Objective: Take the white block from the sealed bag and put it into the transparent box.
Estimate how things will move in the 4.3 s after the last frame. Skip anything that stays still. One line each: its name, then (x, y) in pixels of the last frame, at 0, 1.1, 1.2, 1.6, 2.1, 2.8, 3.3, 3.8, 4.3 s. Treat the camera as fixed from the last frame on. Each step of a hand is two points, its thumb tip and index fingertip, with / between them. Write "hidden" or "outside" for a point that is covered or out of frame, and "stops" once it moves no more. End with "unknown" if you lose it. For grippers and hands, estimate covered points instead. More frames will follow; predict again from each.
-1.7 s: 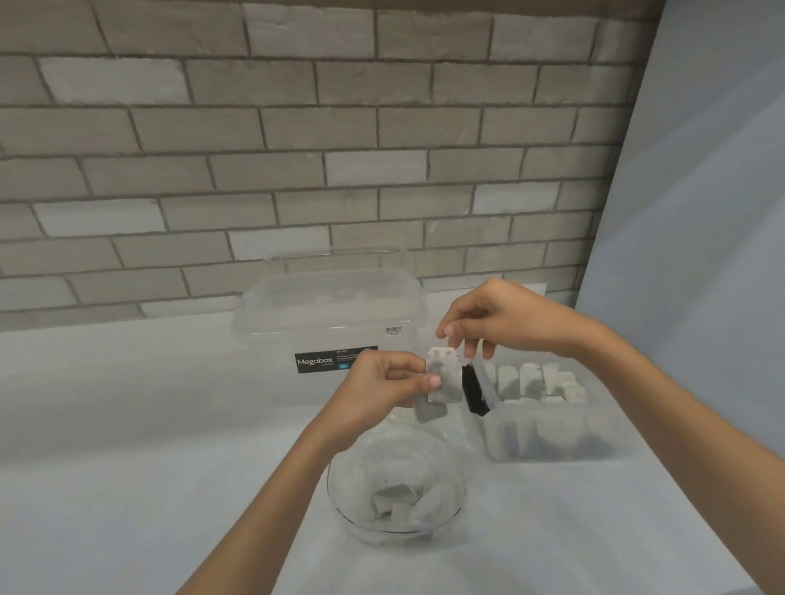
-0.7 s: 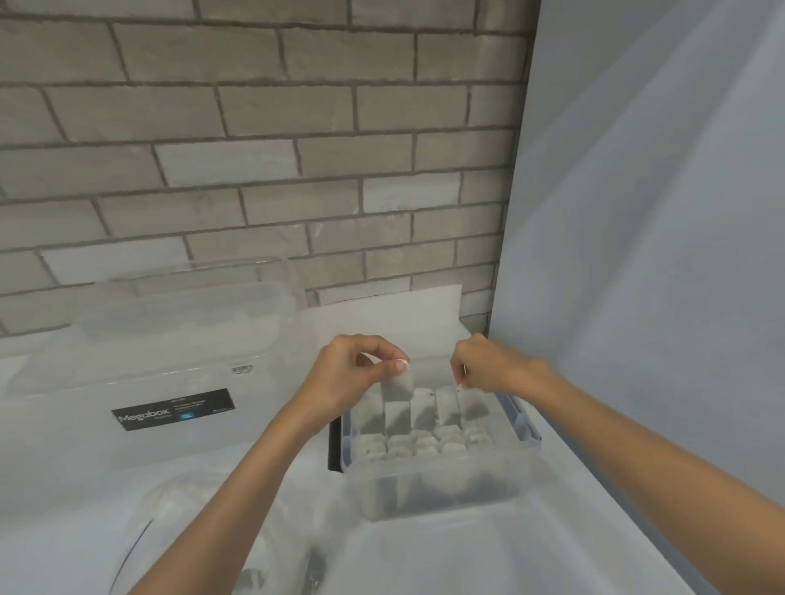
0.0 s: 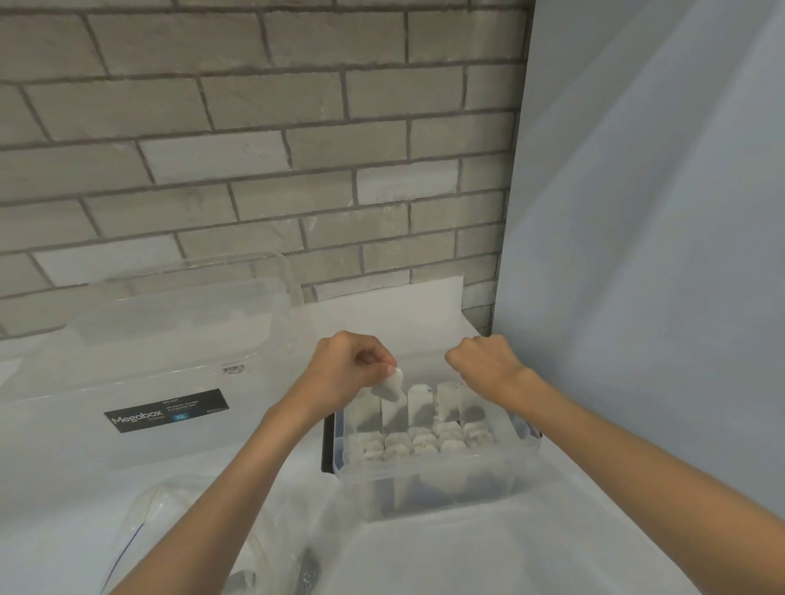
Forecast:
white block sachet: (388, 384) (472, 417) (472, 415) hidden hidden hidden hidden hidden hidden
white block sachet: hidden hidden hidden hidden hidden hidden (132, 555) (104, 569) (104, 586)
left hand: (389, 368)/(393, 370) (468, 400)/(470, 396) (471, 387)/(467, 382) (349, 359)/(353, 362) (174, 569)/(189, 583) (215, 591)/(210, 578) (145, 570)/(139, 542) (121, 541)/(111, 555) (102, 549)/(103, 549)
right hand: (475, 355)/(461, 356) (515, 332)/(502, 338) (508, 333)/(497, 335) (391, 353)/(383, 357) (199, 537)/(188, 563) (241, 546)/(229, 548) (161, 559)/(165, 563) (209, 594)/(198, 591) (214, 584)/outside

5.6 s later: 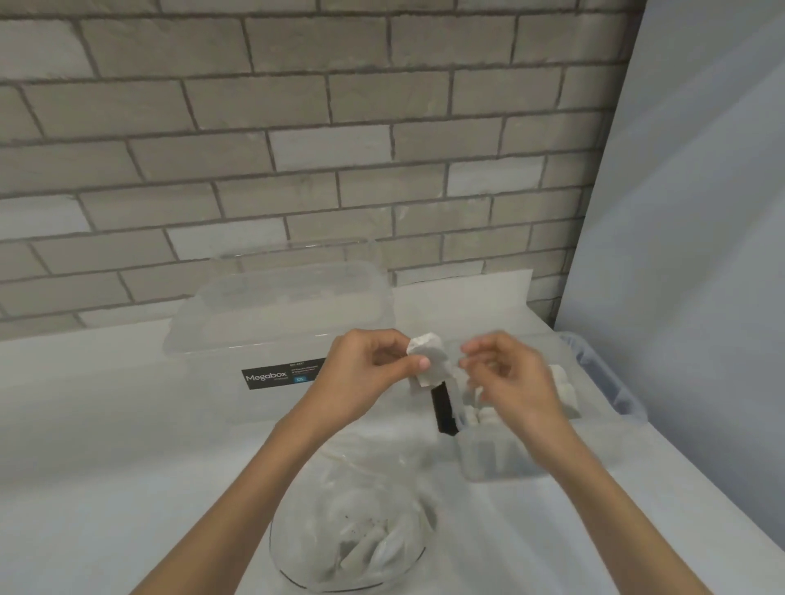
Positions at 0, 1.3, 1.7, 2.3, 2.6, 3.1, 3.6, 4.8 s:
white block sachet: (427, 358) (511, 396) (512, 390) (498, 385) hidden hidden hidden hidden
white block sachet: hidden (554, 382) (543, 395) (524, 384) hidden hidden hidden hidden
left hand: (426, 360)/(425, 362) (512, 378)/(512, 378) (512, 367)/(511, 359) (498, 357)/(499, 350) (409, 386)/(411, 385) (334, 533)/(351, 525) (357, 560)/(361, 521) (301, 472)/(304, 477)
right hand: (464, 361)/(460, 352) (560, 360)/(545, 367) (542, 374)/(532, 381) (524, 341)/(515, 348) (439, 366)/(430, 374) (376, 506)/(355, 521) (385, 536)/(374, 541) (355, 541)/(347, 517)

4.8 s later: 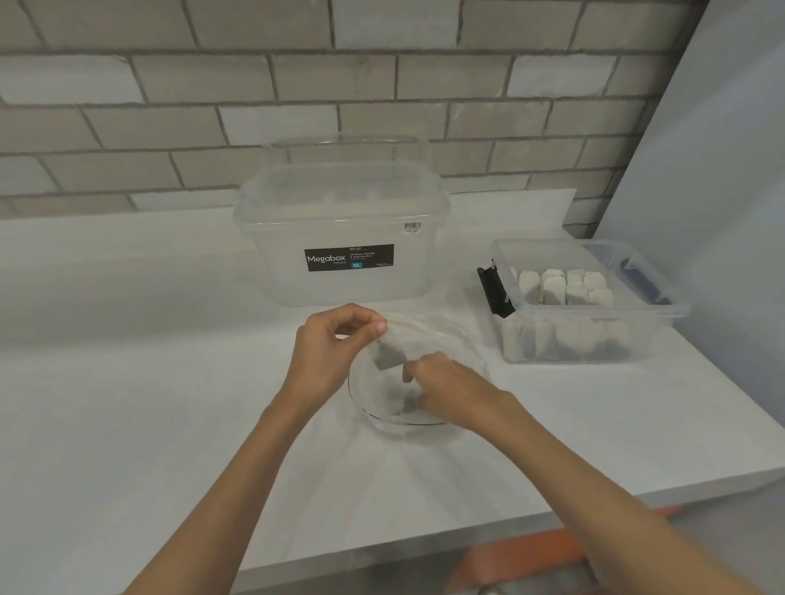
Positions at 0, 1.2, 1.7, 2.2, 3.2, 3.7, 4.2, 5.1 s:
white block sachet: (389, 351) (432, 316) (531, 257) (540, 247) (527, 291) (510, 301) hidden hidden
white block sachet: hidden (463, 296) (552, 222) (565, 266) (544, 292) (544, 292) hidden hidden
left hand: (383, 322)/(385, 327) (430, 294)/(435, 291) (564, 244)/(510, 259) (532, 233)/(543, 220) (530, 267)/(533, 273) (509, 265)/(515, 270) (513, 251)/(515, 252) (458, 408)/(452, 373)
right hand: (417, 392)/(407, 377) (466, 298)/(442, 266) (549, 207)/(547, 201) (570, 243)/(557, 247) (594, 250)/(575, 251) (597, 264)/(580, 265) (550, 233)/(532, 234) (489, 382)/(484, 375)

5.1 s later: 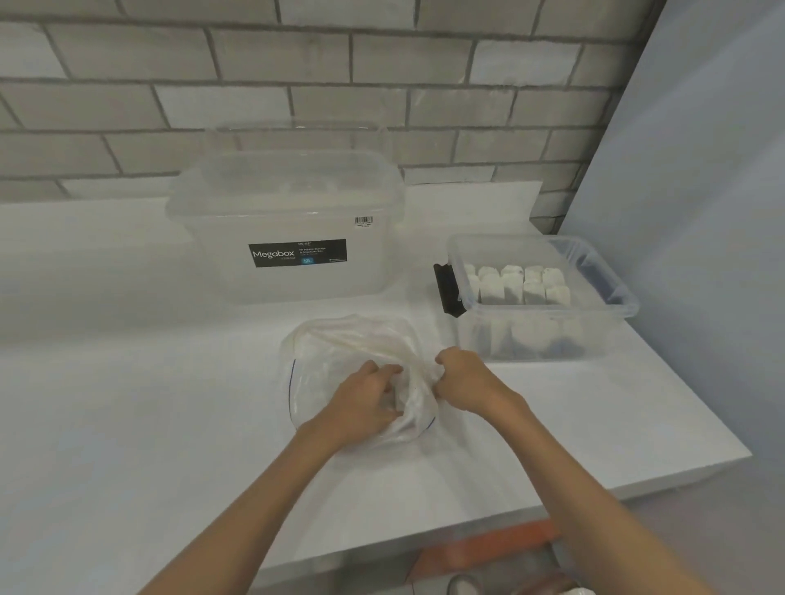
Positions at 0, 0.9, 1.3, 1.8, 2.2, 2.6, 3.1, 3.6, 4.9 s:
clear zip plastic bag: (358, 374) (343, 378) (322, 385) (329, 385) stops
white block sachet: hidden hidden hidden hidden hidden (328, 369) (333, 342) (412, 272) (492, 285)
white block sachet: hidden hidden hidden (290, 374) (291, 371) (302, 369) (309, 367) (354, 301) (453, 262)
white block sachet: hidden hidden hidden hidden (304, 383) (316, 378) (334, 372) (381, 300) (472, 264)
left hand: (408, 410)/(405, 373) (370, 384)/(376, 362) (328, 383)/(349, 366) (307, 368)/(306, 349) (290, 353)/(298, 342) (302, 355)/(306, 343) (309, 357)/(307, 340) (355, 294)/(353, 277) (452, 251)/(448, 248)
right hand: (440, 384)/(437, 376) (445, 378)/(435, 376) (335, 360)/(345, 293) (402, 369)/(377, 321) (321, 365)/(328, 347) (335, 350)/(335, 344) (338, 337)/(329, 336) (426, 254)/(421, 251) (485, 228)/(480, 238)

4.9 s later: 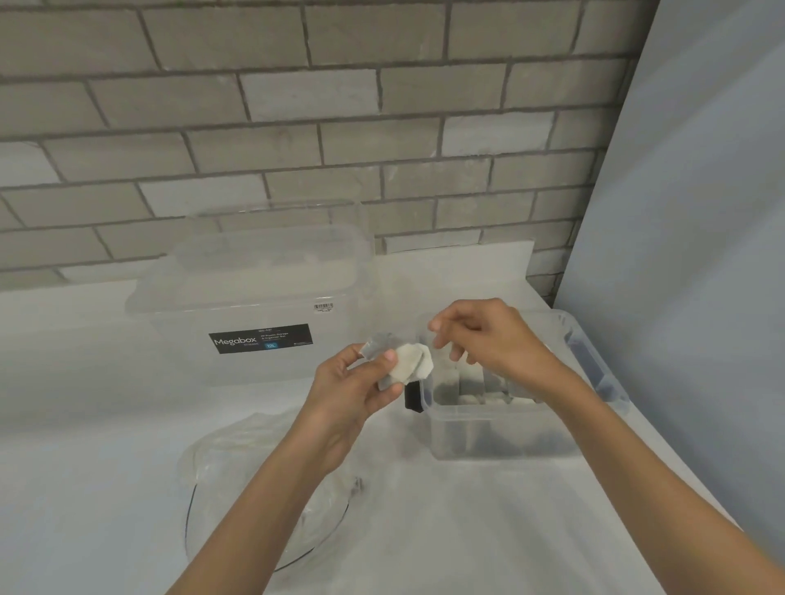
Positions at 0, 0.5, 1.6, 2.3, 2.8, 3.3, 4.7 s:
white block sachet: (400, 361) (443, 349) (473, 385) stops
white block sachet: (421, 363) (421, 343) (418, 354) (491, 348) (500, 382) hidden (505, 382)
white block sachet: (280, 528) (280, 528) (280, 528) (280, 528) (280, 528) (280, 528) (280, 443)
left hand: (396, 351)/(396, 344) (445, 341)/(441, 340) (416, 347)/(411, 349) (483, 349)/(469, 341) (439, 341)/(439, 333) (357, 378)/(366, 371) (264, 447)/(258, 439)
right hand: (436, 322)/(433, 332) (453, 343)/(457, 342) (470, 377)/(454, 369) (496, 332)/(492, 330) (511, 369)/(508, 368) (397, 347)/(387, 345) (310, 437)/(293, 438)

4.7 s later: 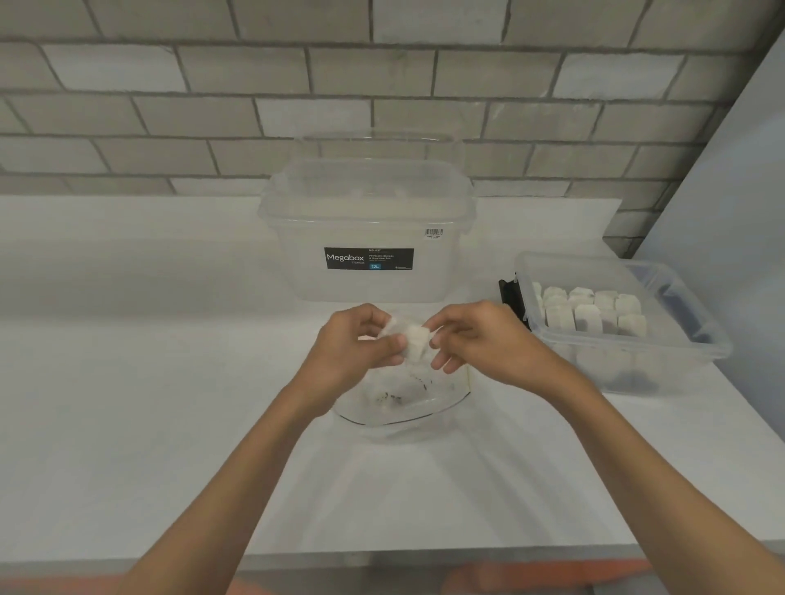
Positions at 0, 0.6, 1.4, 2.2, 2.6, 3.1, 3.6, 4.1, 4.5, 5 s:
small transparent box with black latches: (613, 326) (613, 326) (613, 326) (613, 326) (613, 326) (613, 326) (613, 326) (590, 288) (552, 243) (543, 229)
white block sachet: (410, 340) (536, 270) (612, 256) (606, 254) (645, 283) (620, 327) (650, 317) hidden hidden hidden
left hand: (405, 338)/(397, 333) (532, 280)/(520, 265) (600, 278)/(601, 254) (594, 249)/(604, 244) (618, 260)/(616, 248) (593, 276)/(597, 271) (595, 331)/(594, 326) (564, 299)/(566, 296) (526, 240)/(526, 243) (505, 232)/(514, 233)
right hand: (442, 336)/(426, 336) (541, 295)/(540, 289) (636, 230)/(625, 217) (616, 258)/(624, 237) (649, 266)/(645, 267) (629, 302)/(615, 306) (665, 348)/(647, 339) (646, 299)/(625, 298) (609, 259)/(579, 248) (601, 239)/(568, 226)

